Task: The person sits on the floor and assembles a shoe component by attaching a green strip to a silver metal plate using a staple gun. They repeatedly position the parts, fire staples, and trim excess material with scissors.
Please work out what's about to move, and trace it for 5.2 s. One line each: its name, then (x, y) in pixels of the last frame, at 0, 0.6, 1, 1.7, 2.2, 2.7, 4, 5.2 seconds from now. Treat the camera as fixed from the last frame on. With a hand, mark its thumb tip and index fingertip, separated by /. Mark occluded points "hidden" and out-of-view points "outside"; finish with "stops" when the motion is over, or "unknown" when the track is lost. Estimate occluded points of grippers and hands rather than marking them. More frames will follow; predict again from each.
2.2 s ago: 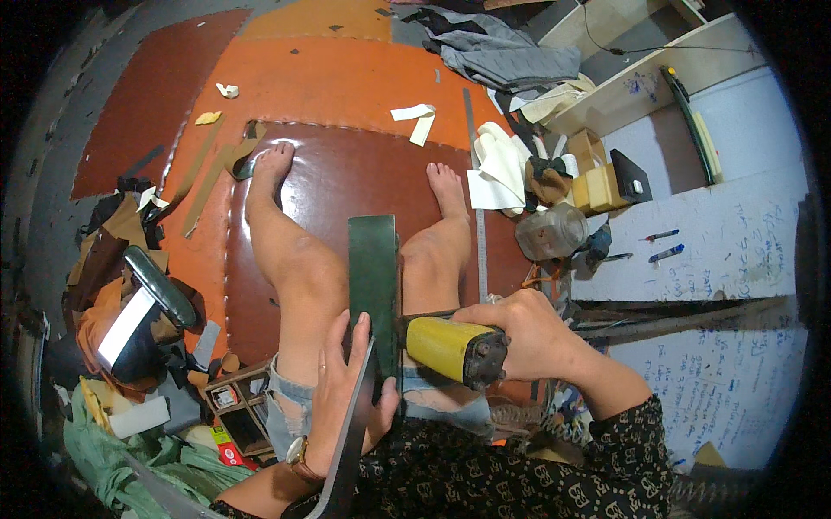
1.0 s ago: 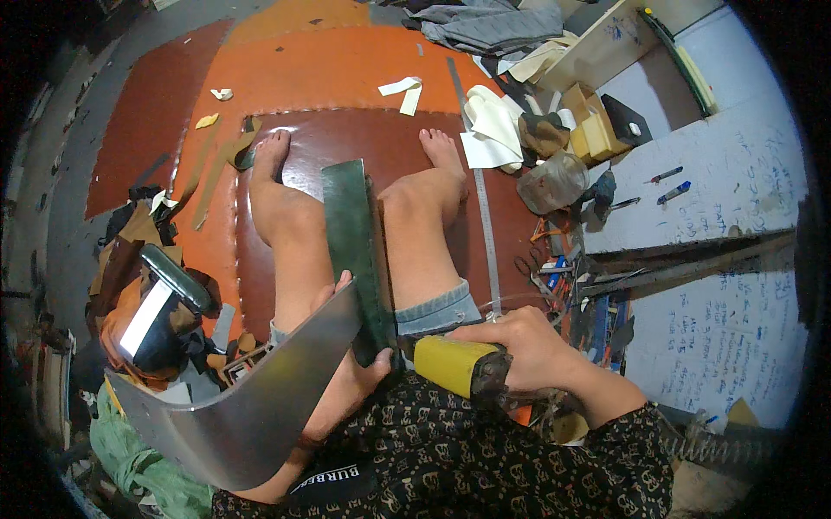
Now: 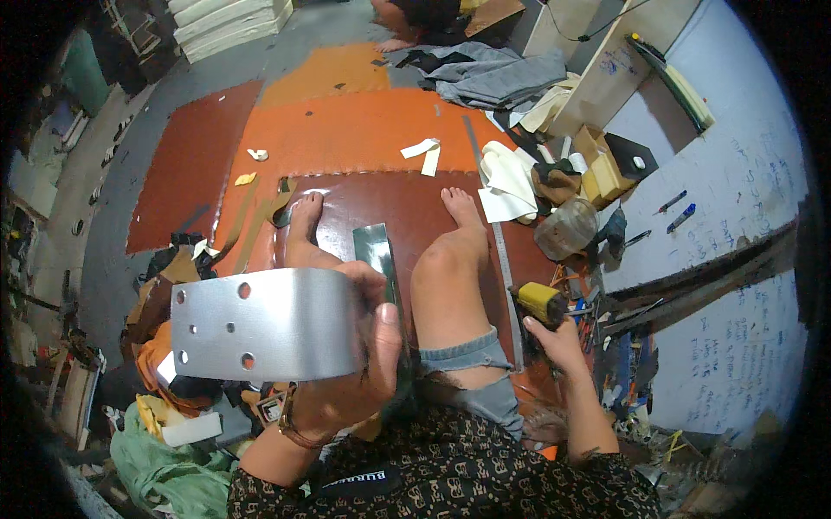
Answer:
green padded piece with curved silver metal bracket: (357, 324) (407, 341) (409, 309) (377, 332) (369, 331) (374, 332) (428, 329) (401, 330)
yellow pneumatic staple gun: (540, 305) (486, 359) hidden hidden hidden hidden hidden hidden
left hand: (378, 319)/(379, 291) (393, 402)/(380, 343) (299, 186)/(229, 239) (270, 320)/(267, 263) (386, 352)/(364, 317) (403, 352)/(381, 317) (471, 415)/(501, 359) (352, 266)/(321, 241)
right hand: (527, 323)/(533, 308) (480, 370)/(480, 355) (498, 281)/(496, 270) (385, 300)/(404, 298) (381, 303)/(394, 303) (386, 303)/(400, 299) (433, 273)/(435, 251) (482, 354)/(496, 278)

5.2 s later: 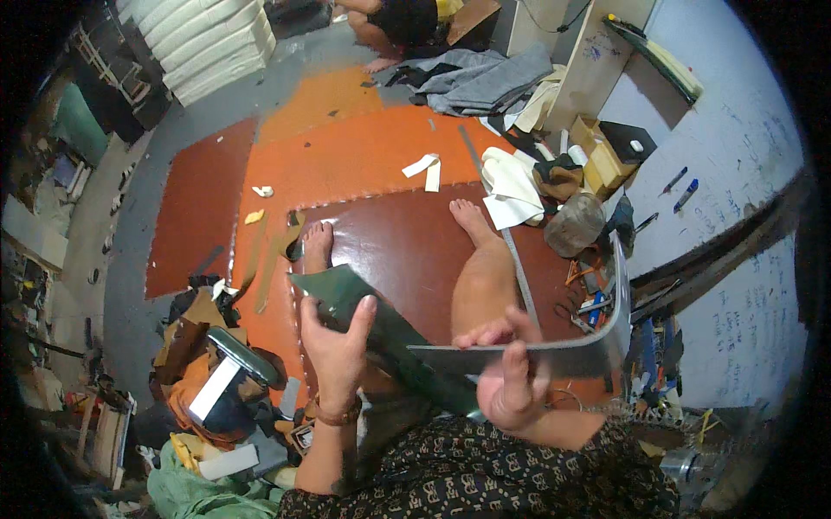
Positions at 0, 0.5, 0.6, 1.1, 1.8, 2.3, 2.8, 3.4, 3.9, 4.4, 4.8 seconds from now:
green padded piece with curved silver metal bracket: (413, 354) (420, 332) (417, 347) (407, 349) (413, 363) (397, 345) (399, 355) (404, 351) (406, 356) stops
yellow pneumatic staple gun: hidden hidden hidden hidden hidden hidden hidden hidden (526, 386) (491, 403) (488, 400)
left hand: (360, 298)/(328, 277) (384, 419)/(364, 386) (383, 439)/(338, 395) (420, 445)/(417, 391) (407, 437)/(413, 402) (424, 447)/(422, 409) (426, 452)/(422, 418) (431, 448)/(430, 412) (442, 450)/(431, 415) stops
right hand: (489, 370)/(496, 294) (370, 263)/(364, 238) (368, 294)/(360, 267) (367, 260)/(353, 275) (339, 370)/(334, 319) (501, 304)/(509, 298) (478, 381)/(484, 372) (496, 354)/(491, 353) (530, 399)/(506, 360) (513, 403)/(482, 382) (512, 399)/(480, 380)

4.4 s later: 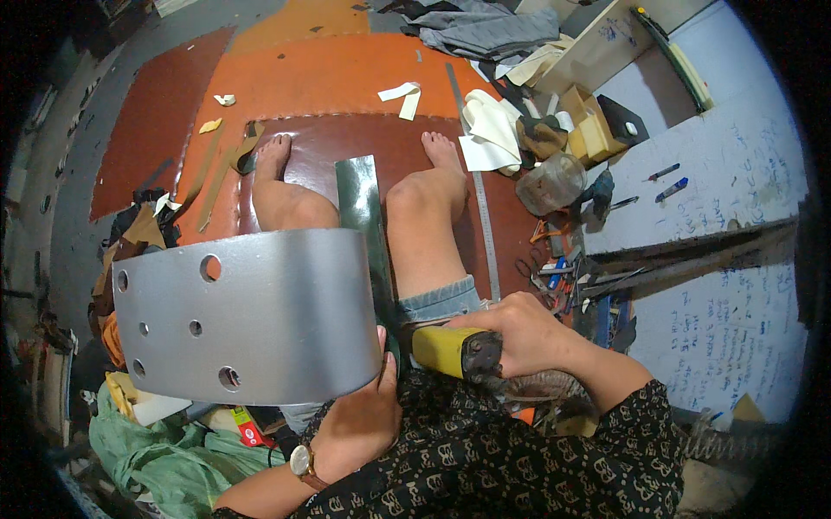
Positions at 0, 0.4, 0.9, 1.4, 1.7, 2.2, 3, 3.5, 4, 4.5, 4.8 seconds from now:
yellow pneumatic staple gun: (454, 353) (452, 349) (451, 349) (452, 350) (449, 350) (454, 349) (447, 346) (456, 341) (449, 325) (445, 322) (444, 320)
right hand: (480, 356)/(447, 327) (478, 352)/(445, 324) (479, 352)/(446, 325) (476, 353)/(446, 326) (472, 355)/(448, 324) (474, 354)/(448, 325) (471, 353)/(451, 322) (480, 346)/(461, 316) (481, 333)/(452, 306) (474, 329)/(450, 305) (476, 327)/(451, 303)

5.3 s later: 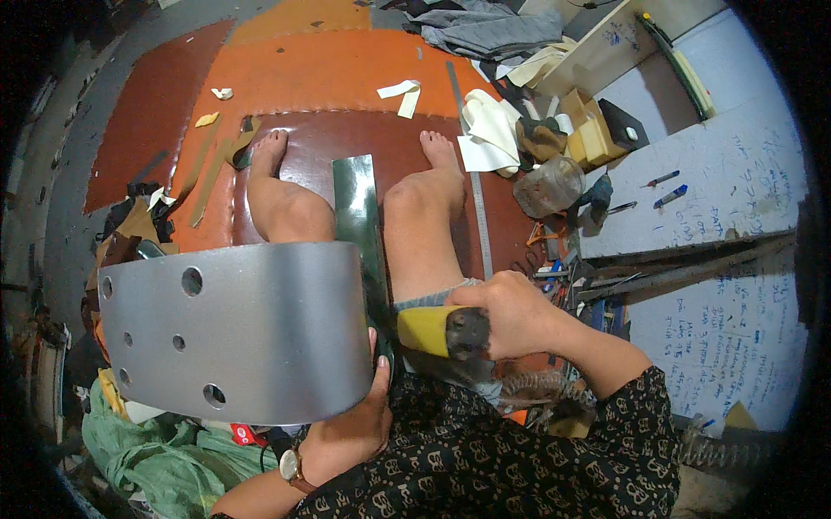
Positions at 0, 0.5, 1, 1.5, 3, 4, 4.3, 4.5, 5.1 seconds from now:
green padded piece with curved silver metal bracket: (357, 301) (357, 303) (358, 304) (364, 275) (347, 282) (344, 280) (363, 263) (362, 268) (383, 235)
yellow pneumatic staple gun: (441, 332) (444, 341) (442, 342) (492, 259) hidden hidden hidden hidden hidden
left hand: (377, 406)/(379, 362) (379, 407)/(379, 364) (380, 407)/(380, 364) (380, 349)/(317, 246) (339, 181)/(339, 181) (361, 218)/(352, 190) (355, 214)/(342, 172) (316, 184)/(308, 150) (320, 354)/(289, 322)
right hand: (478, 337)/(451, 312) (479, 344)/(450, 319) (477, 345)/(452, 318) (492, 287)/(501, 262) (370, 180)/(362, 169) (361, 213)/(372, 186) (291, 361)/(294, 278) (287, 375)/(234, 348) (293, 213)/(275, 208)

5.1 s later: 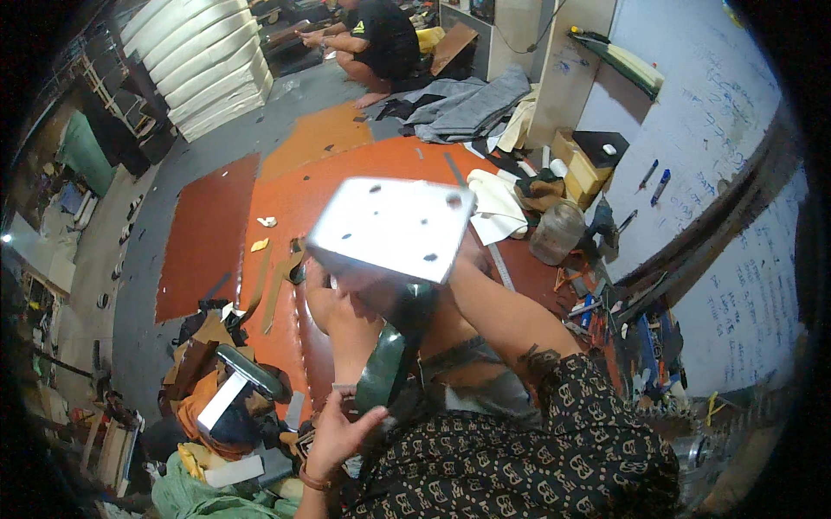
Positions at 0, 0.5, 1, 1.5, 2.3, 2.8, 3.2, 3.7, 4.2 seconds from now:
green padded piece with curved silver metal bracket: (405, 309) (392, 328) (404, 373) (427, 350) (433, 352) (433, 351) (433, 353) (433, 351) (420, 350)
left hand: (376, 403)/(352, 385) (415, 375)/(391, 347) (405, 398)/(384, 361) (418, 367)/(406, 328) (427, 358)/(409, 338) (426, 363)/(406, 331) (425, 365)/(404, 332) (432, 388)/(405, 334) (433, 367)/(407, 324)
right hand: (339, 302)/(328, 301) (337, 309)/(334, 302) (350, 366)/(344, 360) (462, 384)/(445, 368) (465, 374)/(449, 360) (463, 379)/(451, 368) (460, 385)/(453, 373) (456, 335)/(462, 327) (425, 331)/(436, 298)

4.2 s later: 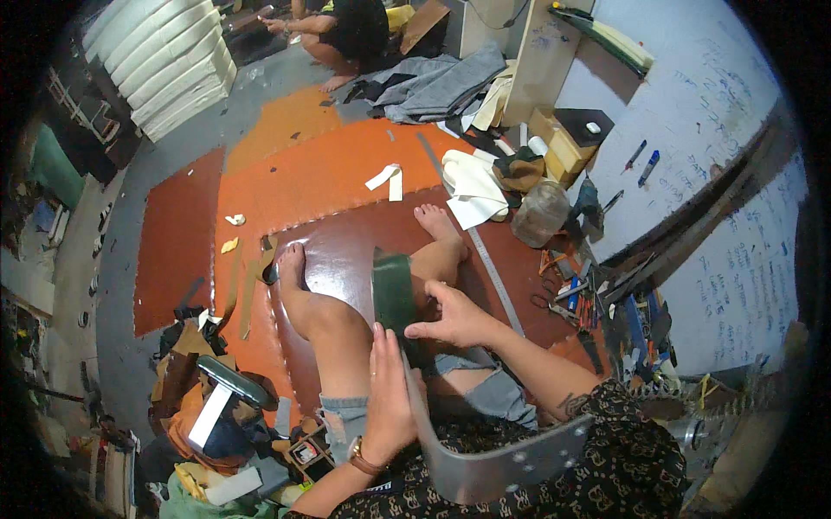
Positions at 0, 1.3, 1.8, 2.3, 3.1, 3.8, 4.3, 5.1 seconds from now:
green padded piece with curved silver metal bracket: (404, 357) (357, 369) (359, 365) (356, 349) (289, 389) (366, 336) (388, 348) (392, 351)
left hand: (420, 375)/(387, 333) (329, 365)/(326, 348) (366, 384)/(341, 357) (370, 385)/(359, 357) (260, 385)/(259, 378) (387, 359)/(374, 344) (396, 419)/(410, 390) (403, 351)/(385, 316)
right hand: (407, 335)/(415, 297) (401, 372)/(363, 374) (403, 374)/(371, 373) (406, 375)/(378, 370) (362, 344)/(335, 301) (420, 286)/(416, 273) (429, 323)/(424, 289) (410, 334)/(414, 325)

